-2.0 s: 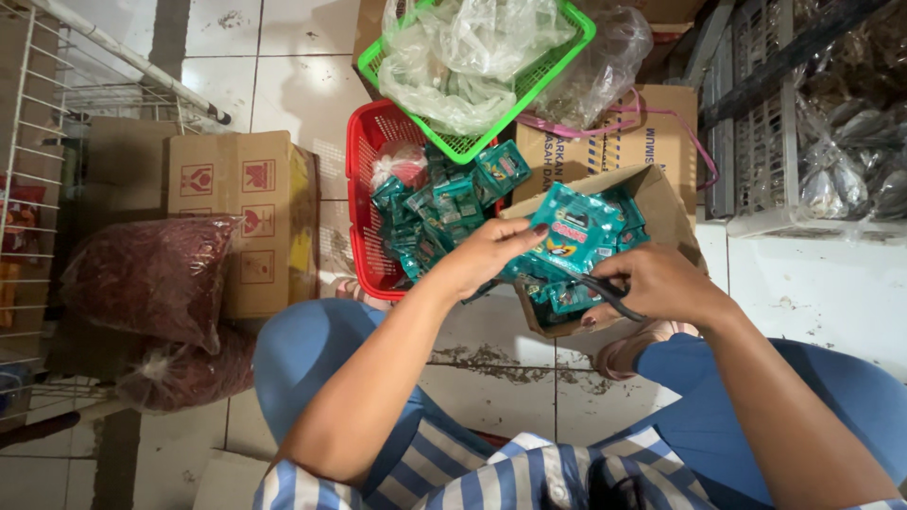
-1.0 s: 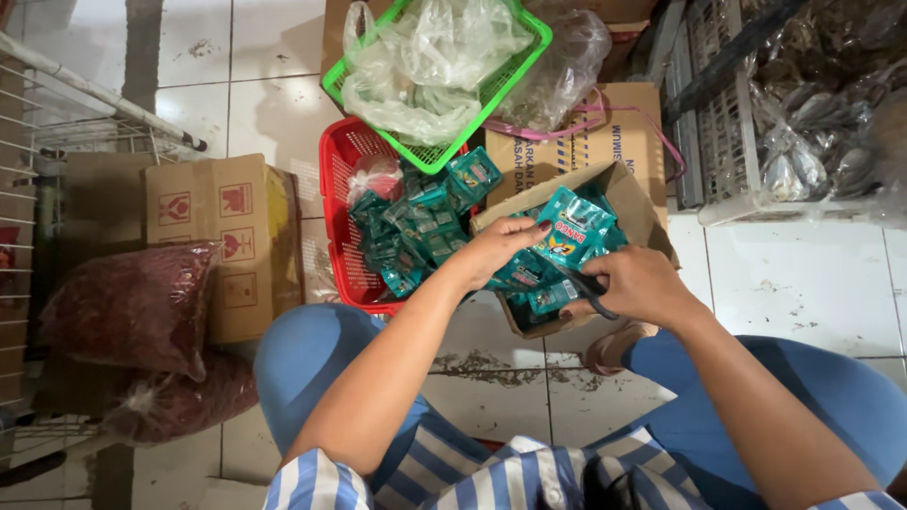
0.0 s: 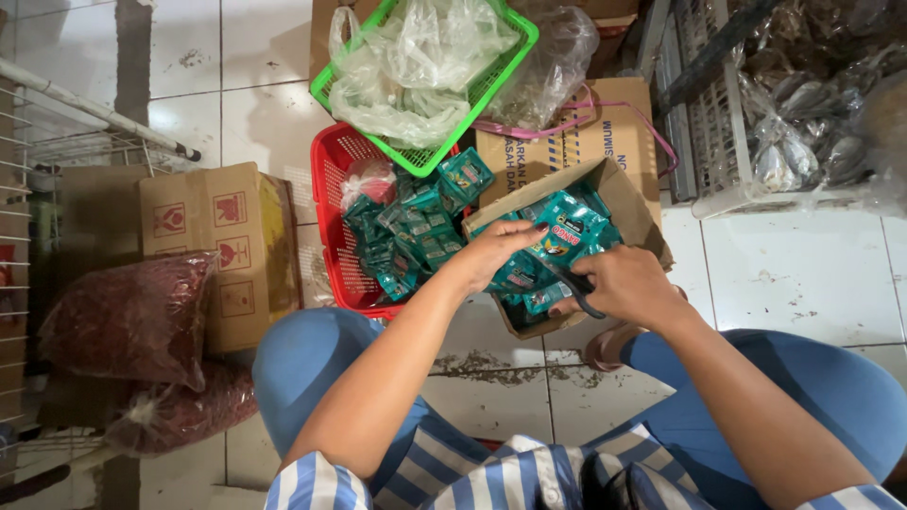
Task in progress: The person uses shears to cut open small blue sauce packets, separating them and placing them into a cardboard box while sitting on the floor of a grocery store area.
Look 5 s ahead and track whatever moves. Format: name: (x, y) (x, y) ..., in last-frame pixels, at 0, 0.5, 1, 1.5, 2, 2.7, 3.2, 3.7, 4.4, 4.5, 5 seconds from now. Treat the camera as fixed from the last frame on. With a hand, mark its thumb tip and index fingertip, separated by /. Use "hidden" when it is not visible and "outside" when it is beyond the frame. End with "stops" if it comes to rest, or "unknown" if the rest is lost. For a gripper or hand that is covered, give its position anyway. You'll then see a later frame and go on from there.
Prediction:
black-handled scissors: (567, 278) (568, 276) (647, 213) (647, 243) outside outside outside outside (605, 215) (575, 223) (564, 228)
teal sauce packet: (567, 228) (569, 227) (569, 211) (586, 227) outside outside outside outside hidden hidden hidden
left hand: (541, 230)/(545, 236) (544, 229)/(545, 229) (530, 216)/(539, 226) (540, 246)/(537, 257) (530, 238)/(543, 227) (524, 245)/(538, 243) (527, 248)/(542, 244) (500, 249)/(516, 246) (433, 246)/(434, 239) (431, 269)/(428, 264) (439, 264)/(430, 266)
right hand: (555, 316)/(585, 289) (560, 309)/(586, 283) (615, 229)/(626, 194) (613, 247)/(626, 221) outside outside outside outside (573, 227)/(598, 203) (553, 237)/(574, 213) (548, 247)/(568, 221)

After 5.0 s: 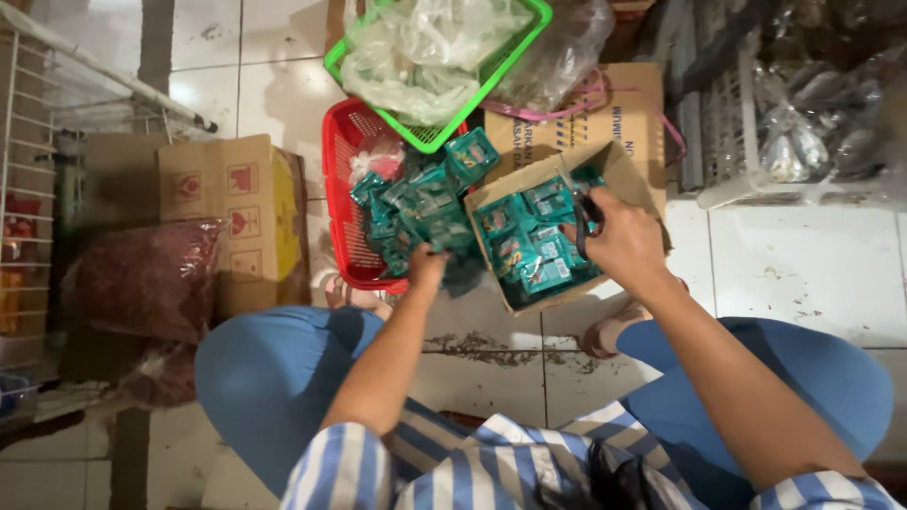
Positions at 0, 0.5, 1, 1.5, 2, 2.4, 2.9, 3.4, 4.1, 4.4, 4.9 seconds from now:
black-handled scissors: (581, 213) (556, 232) (608, 268) (686, 217) (761, 227) outside outside (626, 243) (598, 276) stops
strip of teal sauce packets: (456, 261) (485, 205) (537, 244) (578, 231) (592, 266) (563, 266) (514, 219) (510, 188) (518, 222) stops
left hand: (450, 242)/(440, 244) (435, 194)/(442, 190) (509, 230)/(534, 226) (501, 225)/(532, 239) (574, 249)/(580, 209) (537, 261)/(544, 220) (515, 228)/(516, 224) (511, 218)/(519, 197) (513, 249)/(521, 210) (515, 246)/(522, 209) (518, 257)/(525, 207)
right hand: (563, 230)/(586, 206) (529, 264)/(525, 226) (587, 248)/(562, 236) (662, 217)/(659, 194) (721, 226)/(737, 195) outside outside (604, 275)/(598, 236) (593, 314)/(569, 278) (597, 321)/(573, 284) (592, 317)/(578, 286)

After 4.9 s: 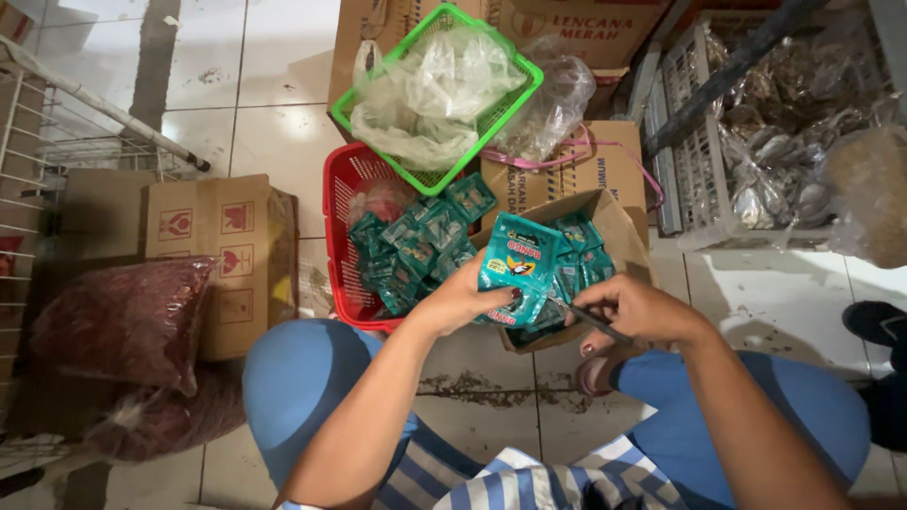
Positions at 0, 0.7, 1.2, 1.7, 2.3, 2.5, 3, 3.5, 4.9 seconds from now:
black-handled scissors: (585, 316) (565, 320) (571, 311) (576, 314) (577, 319) (579, 321) (575, 318) (560, 311) (572, 317)
strip of teal sauce packets: (517, 268) (520, 275) (509, 262) (524, 270) (532, 271) (540, 277) (546, 281) (526, 283) (528, 302)
left hand: (514, 298)/(518, 251) (512, 309)/(521, 265) (511, 288)/(507, 243) (520, 302)/(521, 247) (530, 305)/(536, 248) (538, 311)/(543, 252) (543, 310)/(551, 258) (522, 297)/(522, 248) (533, 304)/(549, 260)
right hand: (586, 355)/(571, 325) (567, 356)/(568, 322) (561, 339)/(554, 313) (567, 347)/(564, 324) (565, 344)/(561, 325) (564, 344)/(575, 331) (561, 344)/(576, 334) (551, 341)/(556, 328) (558, 339)/(557, 325)

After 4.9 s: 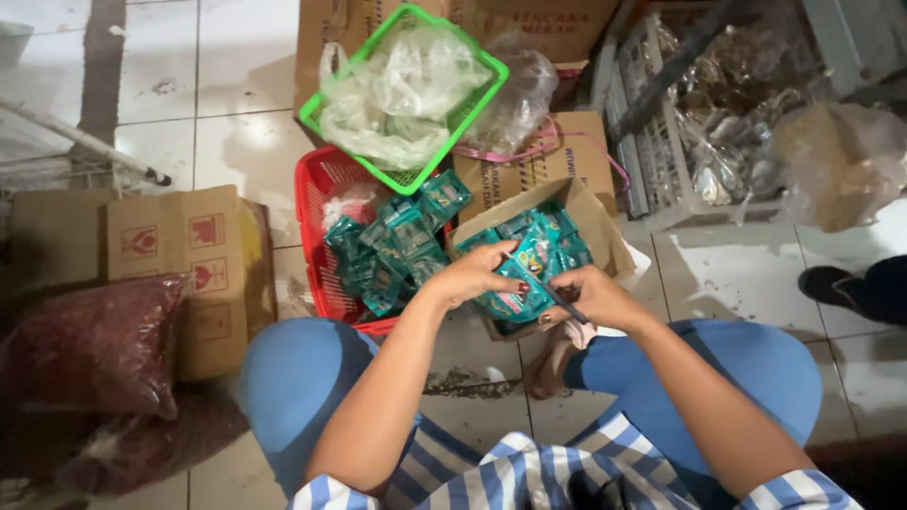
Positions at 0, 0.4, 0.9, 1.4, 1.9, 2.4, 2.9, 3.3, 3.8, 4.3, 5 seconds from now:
black-handled scissors: (558, 299) (567, 278) (560, 244) (606, 232) (591, 295) (591, 292) (588, 298) (587, 301) (587, 299) (581, 300) (572, 290)
strip of teal sauce packets: (516, 288) (522, 279) (509, 236) (517, 265) (522, 253) (525, 257) (521, 274) (526, 280) (527, 280) (531, 287) (531, 295)
left hand: (521, 288)/(533, 247) (527, 277)/(530, 262) (496, 268)/(495, 249) (501, 287)/(508, 230) (505, 266)/(513, 220) (507, 270)/(512, 227) (509, 279)/(518, 231) (515, 285)/(520, 236) (520, 285)/(529, 223) (520, 293)/(533, 227) (521, 298)/(540, 235)
right hand: (547, 321)/(545, 308) (550, 302)/(551, 286) (521, 251)/(531, 223) (586, 250)/(586, 234) (588, 330)/(567, 304) (588, 328)/(575, 307) (577, 322)/(572, 309) (575, 327)/(573, 312) (575, 325)/(573, 312) (565, 327)/(578, 311) (563, 320)/(559, 307)

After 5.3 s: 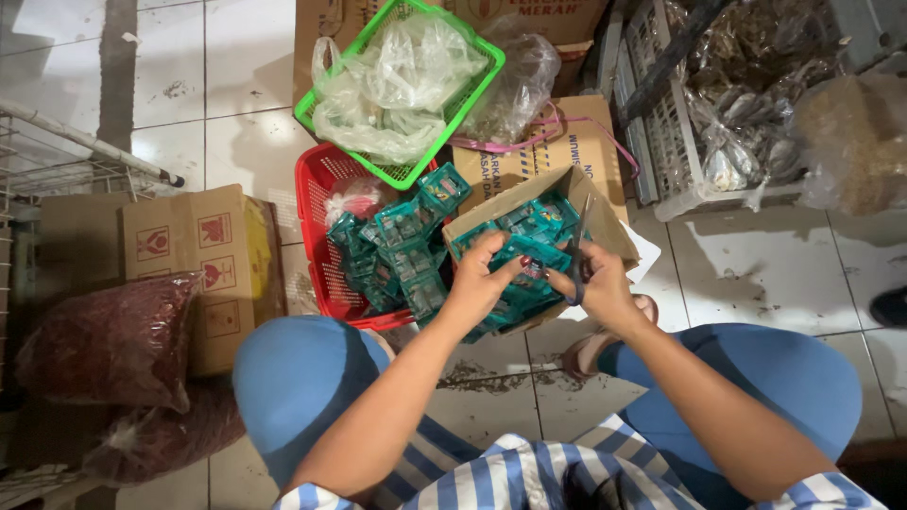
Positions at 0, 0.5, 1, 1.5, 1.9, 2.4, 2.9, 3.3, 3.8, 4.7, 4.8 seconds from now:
black-handled scissors: (578, 258) (607, 270) (580, 300) (579, 298) (578, 301) (573, 300) (569, 302) (567, 303) (559, 297) (589, 302) (577, 308)
strip of teal sauce packets: (530, 264) (516, 239) (516, 243) (520, 245) (523, 249) (522, 253) (521, 264) (521, 278) (522, 299) (511, 240) (512, 242)
left hand: (526, 261)/(522, 244) (500, 250)/(505, 226) (500, 250)/(501, 221) (505, 255)/(509, 223) (509, 262)/(511, 225) (512, 266)/(515, 228) (517, 271)/(517, 232) (522, 279)/(521, 238) (524, 294)/(534, 253) (500, 266)/(500, 232) (498, 266)/(498, 231)
right hand: (548, 277)/(556, 252) (592, 296)/(587, 278) (577, 335)/(563, 310) (573, 328)/(569, 312) (574, 331)/(568, 314) (565, 330)/(562, 315) (559, 327)/(559, 315) (554, 327)/(554, 316) (554, 330)/(559, 316) (589, 342)/(582, 319) (583, 351)/(572, 327)

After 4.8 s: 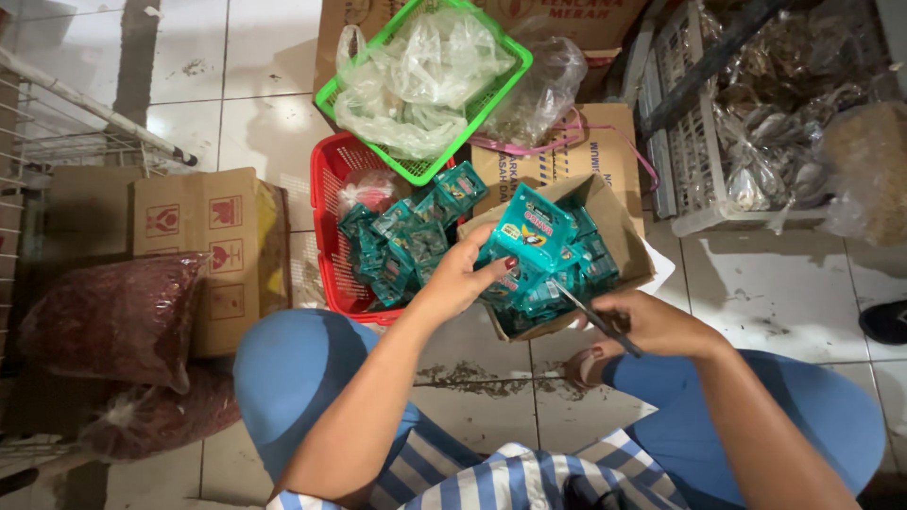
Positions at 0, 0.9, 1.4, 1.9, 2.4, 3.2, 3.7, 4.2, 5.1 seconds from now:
black-handled scissors: (590, 313) (589, 315) (592, 320) (585, 326) (584, 322) (571, 315) (582, 324) (578, 328) (589, 253)
strip of teal sauce packets: (529, 241) (531, 247) (530, 258) (533, 276) (535, 279) (516, 278) (533, 285) (535, 294) (543, 256)
left hand: (513, 264)/(514, 229) (514, 277)/(518, 229) (520, 282)/(519, 231) (528, 293)/(525, 242) (533, 291)/(530, 243) (509, 277)/(514, 245) (529, 287)/(535, 241) (541, 290)/(544, 240) (546, 260)/(533, 242)
right hand: (593, 357)/(583, 331) (586, 356)/(572, 327) (581, 349)/(576, 329) (570, 347)/(566, 329) (569, 344)/(567, 331) (559, 337)/(574, 324) (563, 346)/(570, 325) (562, 346)/(573, 323) (563, 279)/(566, 256)

